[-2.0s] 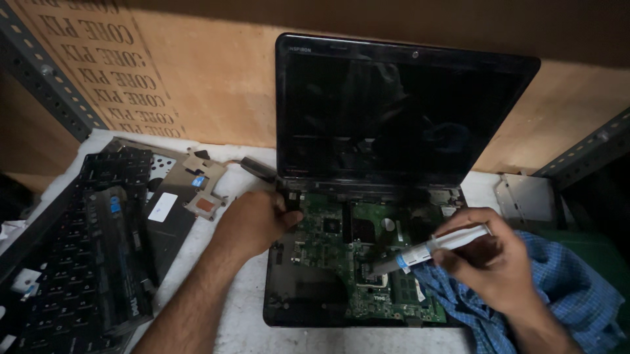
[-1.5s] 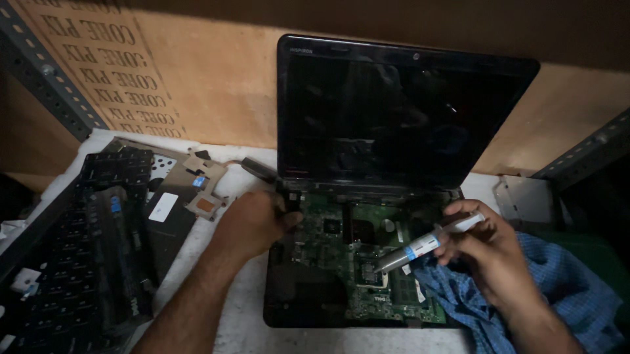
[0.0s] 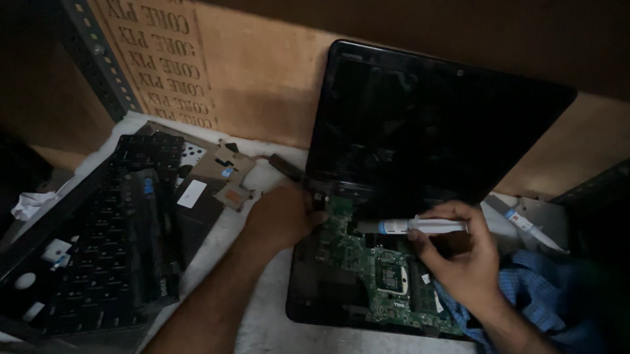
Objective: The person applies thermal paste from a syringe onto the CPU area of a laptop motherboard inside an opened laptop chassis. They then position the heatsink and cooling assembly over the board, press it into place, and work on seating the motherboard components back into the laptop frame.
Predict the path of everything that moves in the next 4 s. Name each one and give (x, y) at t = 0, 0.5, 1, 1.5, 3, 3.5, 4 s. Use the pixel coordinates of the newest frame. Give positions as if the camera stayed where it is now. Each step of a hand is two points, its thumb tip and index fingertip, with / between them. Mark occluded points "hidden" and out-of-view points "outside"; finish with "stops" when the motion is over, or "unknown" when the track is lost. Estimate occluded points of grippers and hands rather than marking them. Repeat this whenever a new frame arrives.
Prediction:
thermal paste syringe with blue and white label: (409, 226) (419, 224) stops
left hand: (323, 220)/(303, 219) (330, 217)/(309, 216) (329, 218)/(312, 217) (330, 217)/(310, 221) (328, 215)/(312, 216) (328, 213)/(314, 207) (325, 212)/(314, 206)
right hand: (416, 238)/(438, 207) (428, 234)/(451, 205) (426, 238)/(447, 209) (425, 237)/(446, 208) (426, 236)/(447, 206) (425, 236)/(443, 209) (429, 238)/(449, 210)

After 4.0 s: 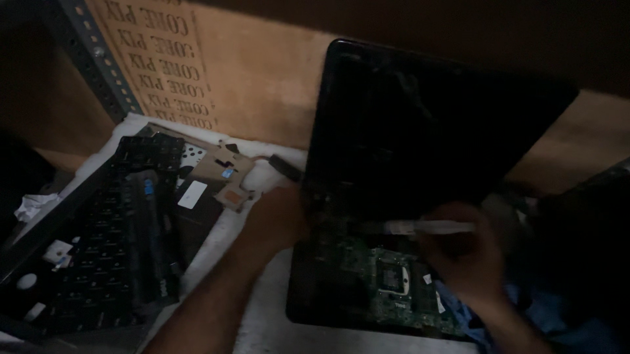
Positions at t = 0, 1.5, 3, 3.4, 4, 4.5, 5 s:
thermal paste syringe with blue and white label: (415, 227) (413, 225) (413, 227) (417, 225) (418, 224) (426, 217) (469, 212)
left hand: (318, 215)/(307, 209) (325, 217)/(311, 214) (325, 219)/(311, 221) (324, 219)/(310, 215) (326, 218)/(313, 217) (310, 183)/(311, 184) (303, 177)/(306, 162)
right hand: (423, 241)/(442, 213) (419, 236)/(441, 209) (419, 237)/(441, 209) (422, 236)/(443, 208) (425, 235)/(446, 206) (439, 218)/(449, 199) (493, 212)/(487, 204)

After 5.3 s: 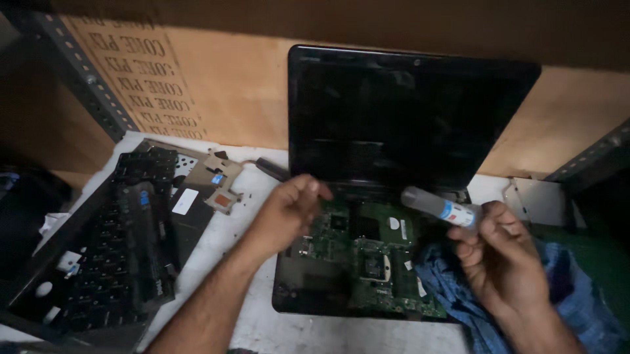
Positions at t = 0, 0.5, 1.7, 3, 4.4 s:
thermal paste syringe with blue and white label: (457, 213) (395, 244) (398, 238) (422, 239) (430, 229)
left hand: (316, 185)/(326, 200) (390, 242)/(396, 228) (401, 226)/(402, 219) (353, 184)/(359, 193) (413, 236)/(419, 221)
right hand: (488, 219)/(486, 221) (420, 264)/(425, 251) (417, 264)/(404, 256) (438, 265)/(445, 247) (458, 233)/(436, 223)

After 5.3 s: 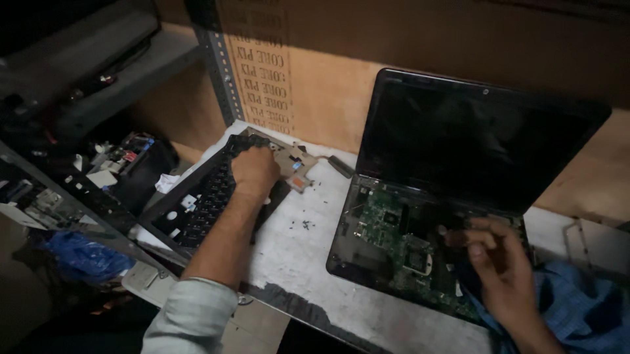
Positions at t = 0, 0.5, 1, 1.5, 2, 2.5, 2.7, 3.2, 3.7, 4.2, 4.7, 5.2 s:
heatsink with copper heat pipe: (305, 164) (308, 159) (311, 154) (357, 165) (466, 220) (519, 231) (502, 238) (415, 215) (415, 229) (403, 233) (406, 216) (416, 223)
left hand: (276, 163)/(267, 161) (312, 180)/(297, 158) (321, 172)/(302, 160) (349, 219)/(328, 194) (499, 310)/(525, 255) (463, 248)/(469, 221) (462, 242)/(462, 234) (391, 204)/(392, 205) (394, 220)/(392, 218) (390, 238)/(407, 209) (390, 217)/(401, 207) (401, 221)/(414, 202)
right hand: (473, 244)/(473, 223) (466, 252)/(472, 226) (475, 251)/(483, 228) (481, 249)/(487, 222) (473, 262)/(471, 227) (475, 254)/(469, 241) (459, 257)/(454, 250) (493, 227)/(491, 211) (437, 274)/(443, 228) (428, 279)/(436, 226) (476, 235)/(473, 209) (443, 264)/(459, 212)

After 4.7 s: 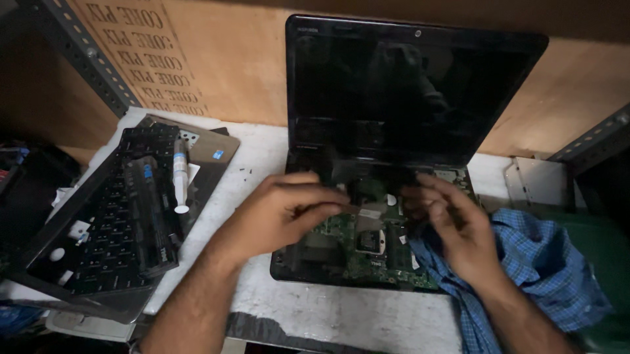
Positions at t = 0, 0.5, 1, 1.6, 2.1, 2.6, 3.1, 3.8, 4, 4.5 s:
heatsink with copper heat pipe: (351, 208) (365, 210) (354, 216) (352, 215) (357, 223) (357, 223) (355, 224) stops
blue checked cloth: (532, 272) (532, 272) (532, 272) (530, 270) (515, 285) (533, 281) (531, 277) stops
left hand: (333, 214)/(343, 200) (347, 212)/(358, 186) (346, 226)/(354, 194) (339, 221)/(346, 195) (346, 229)/(354, 205) (345, 230)/(355, 205) (346, 234)/(353, 208) stops
right hand: (428, 208)/(422, 178) (399, 249)/(408, 189) (390, 257)/(391, 207) (419, 228)/(412, 199) (462, 256)/(453, 250) (438, 253)/(446, 243) (398, 259)/(383, 217) (386, 262)/(379, 220) stops

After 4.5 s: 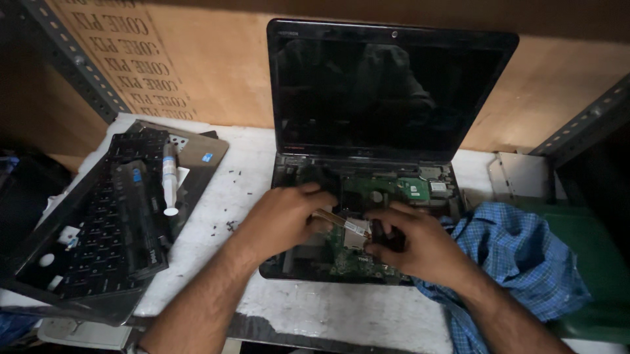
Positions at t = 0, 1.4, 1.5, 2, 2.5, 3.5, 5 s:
left hand: (327, 229)/(333, 206) (326, 230)/(328, 213) stops

